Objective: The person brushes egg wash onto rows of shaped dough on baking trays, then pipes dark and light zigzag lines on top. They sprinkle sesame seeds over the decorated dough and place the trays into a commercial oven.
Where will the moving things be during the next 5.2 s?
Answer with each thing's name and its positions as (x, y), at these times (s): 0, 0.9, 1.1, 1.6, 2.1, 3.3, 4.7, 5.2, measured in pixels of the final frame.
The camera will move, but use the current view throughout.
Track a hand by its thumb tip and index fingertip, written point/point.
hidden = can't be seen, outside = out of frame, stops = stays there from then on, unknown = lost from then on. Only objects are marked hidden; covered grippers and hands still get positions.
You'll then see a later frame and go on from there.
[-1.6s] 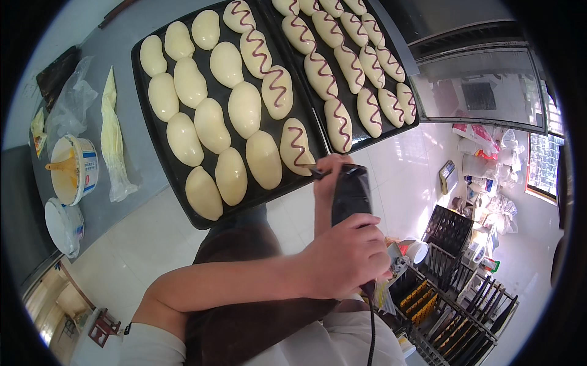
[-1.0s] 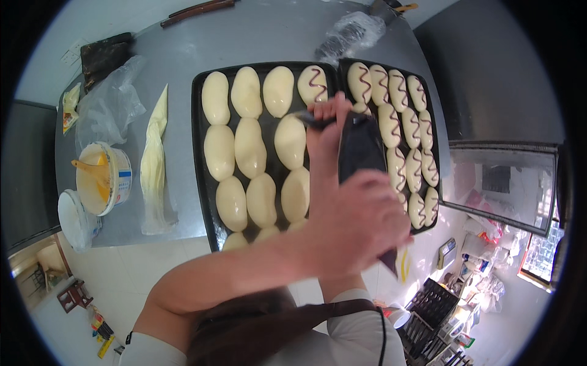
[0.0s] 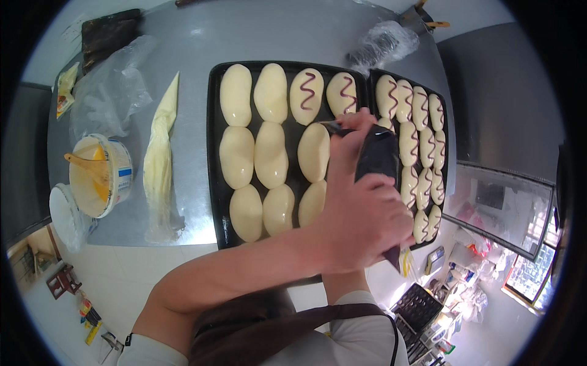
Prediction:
dark purple piping bag: (378, 156) (358, 256) (349, 275) (338, 306) (346, 319) (345, 93) (329, 213) (329, 264)
left hand: (400, 245)/(396, 236) (371, 340)/(362, 333) (363, 352)/(354, 346) outside outside (385, 178)/(381, 176) (358, 322)/(344, 309) (334, 356)/(321, 347)
right hand: (354, 111)/(352, 123) (341, 192)/(342, 205) (342, 210)/(342, 218) (330, 246)/(333, 255) (340, 289)/(346, 291) (314, 53)/(316, 54) (308, 162)/(308, 165) (319, 208)/(320, 210)

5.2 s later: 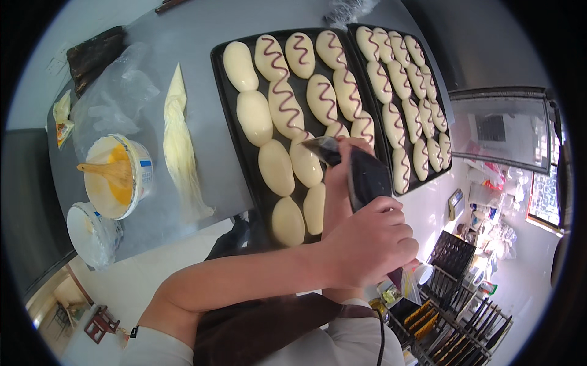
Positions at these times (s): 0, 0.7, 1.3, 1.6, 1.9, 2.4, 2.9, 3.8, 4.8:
dark purple piping bag: (370, 178) (381, 239) (364, 279) (399, 267) (349, 84) (303, 52) (308, 92) (342, 185) (345, 274)
left hand: (408, 267)/(394, 257) (392, 317)/(385, 310) (383, 345)/(377, 338) (416, 345)/(403, 338) (413, 177)/(398, 167) (352, 76)/(340, 74) (378, 151)/(355, 144) (375, 281)/(355, 273) (373, 344)/(359, 340)
right hand: (342, 142)/(343, 144) (357, 201)/(359, 202) (350, 236)/(352, 238) (400, 224)/(387, 210) (312, 50)/(304, 52) (267, 44)/(260, 39) (269, 76)/(269, 77) (317, 148)/(314, 152) (324, 231)/(326, 237)

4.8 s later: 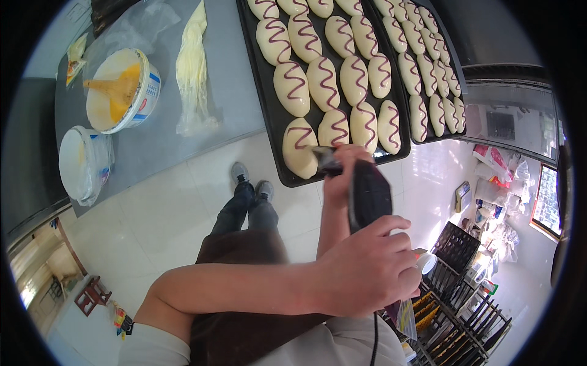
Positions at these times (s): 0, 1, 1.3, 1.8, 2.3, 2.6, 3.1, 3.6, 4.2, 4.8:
dark purple piping bag: (370, 195) (308, 133) (228, 28) outside stops
pale yellow piping bag: (192, 69) (192, 69) (192, 69) (192, 69) (184, 50) (201, 27) outside outside (337, 3) (354, 66)
left hand: (412, 290)/(395, 281) (255, 44)/(275, 64) (169, 21)/(188, 21) (96, 16)/(110, 10) (154, 131)/(129, 98) (218, 21)/(221, 10) outside outside outside (420, 113)/(405, 99)
right hand: (342, 153)/(343, 159) (314, 189)/(317, 179) (263, 36)/(274, 27) (206, 5)/(194, 7) (179, 85)/(166, 77) (205, 60)/outside outside outside outside/(306, 0) (327, 35)/(320, 47)

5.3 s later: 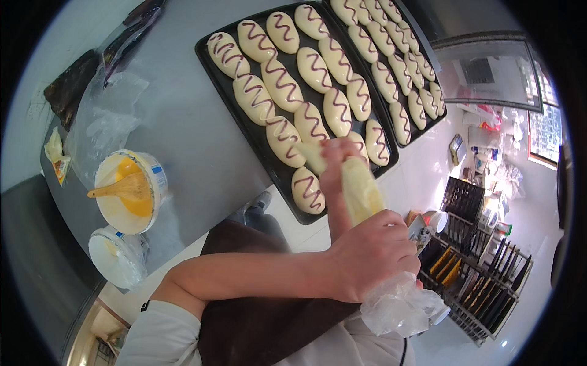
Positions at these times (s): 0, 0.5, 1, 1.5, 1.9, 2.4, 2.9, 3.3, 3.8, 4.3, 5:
pale yellow piping bag: (361, 189) (371, 229) (385, 257) (418, 201) (318, 5) (329, 31) (364, 74) (383, 111) (398, 172) (417, 214) (439, 175)
left hand: (409, 285)/(401, 272) (410, 303)/(401, 292) (416, 319)/(408, 310) (445, 292)/(447, 280) (385, 43)/(392, 28) (404, 87)/(409, 74) (433, 159)/(423, 144) (446, 202)/(432, 187) (447, 252)/(436, 240) (438, 278)/(438, 270) (460, 248)/(464, 239)
right hand: (331, 142)/(330, 160) (340, 180)/(336, 187) (351, 212)/(346, 220) (377, 155)/(372, 160) outside/(287, 8) (297, 19)/(296, 35) (333, 51)/(319, 62) (342, 81)/(334, 96) (358, 130)/(349, 145) (382, 173)/(373, 185) (410, 134)/(397, 140)

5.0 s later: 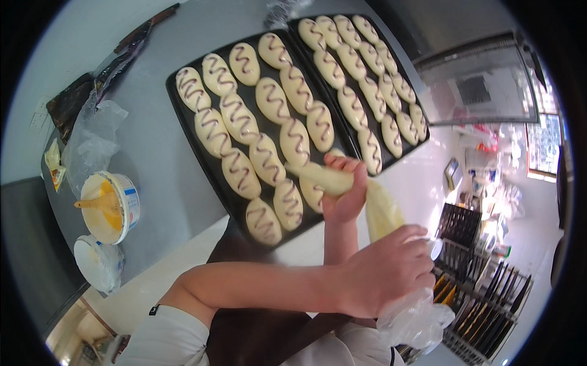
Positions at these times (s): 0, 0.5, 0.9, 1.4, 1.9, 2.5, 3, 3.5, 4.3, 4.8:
pale yellow piping bag: (383, 210) (294, 32) (307, 60) (350, 95) (362, 142) (382, 198) (398, 229) (413, 196) (345, 34) (371, 71)
left hand: (410, 295)/(414, 286) (337, 63)/(339, 50) (381, 96)/(367, 89) (400, 152)/(405, 144) (414, 205)/(420, 196) (426, 257)/(433, 250) (431, 280)/(437, 271) (445, 257)/(449, 251) (401, 74)/(402, 57) (439, 109)/(428, 102)
right hand: (361, 164)/(348, 172) (280, 14)/(276, 28) (277, 40)/(276, 56) (321, 69)/(309, 83) (334, 103)/(323, 116) (344, 155)/(338, 170) (355, 195)/(349, 201) (383, 160)/(369, 168) (315, 14)/(306, 30) (334, 47)/(324, 65)

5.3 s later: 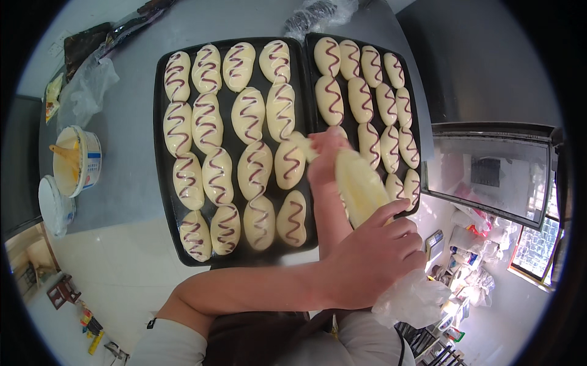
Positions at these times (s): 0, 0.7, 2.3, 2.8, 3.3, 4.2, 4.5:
pale yellow piping bag: (360, 186) (369, 242) (397, 54) (408, 86) (414, 131) (418, 211) (408, 241)
left hand: (415, 276)/(407, 265) (390, 321)/(398, 313) (447, 116)/(442, 104) (450, 148)/(455, 135) (461, 200)/(462, 192) (454, 284)/(446, 277) (447, 305)/(442, 298)
right hand: (334, 123)/(321, 146) (351, 188)/(332, 202) (371, 22)/(363, 35) (381, 51)/(366, 67) (376, 87)/(365, 103) (387, 162)/(376, 179) (373, 190)/(365, 205)

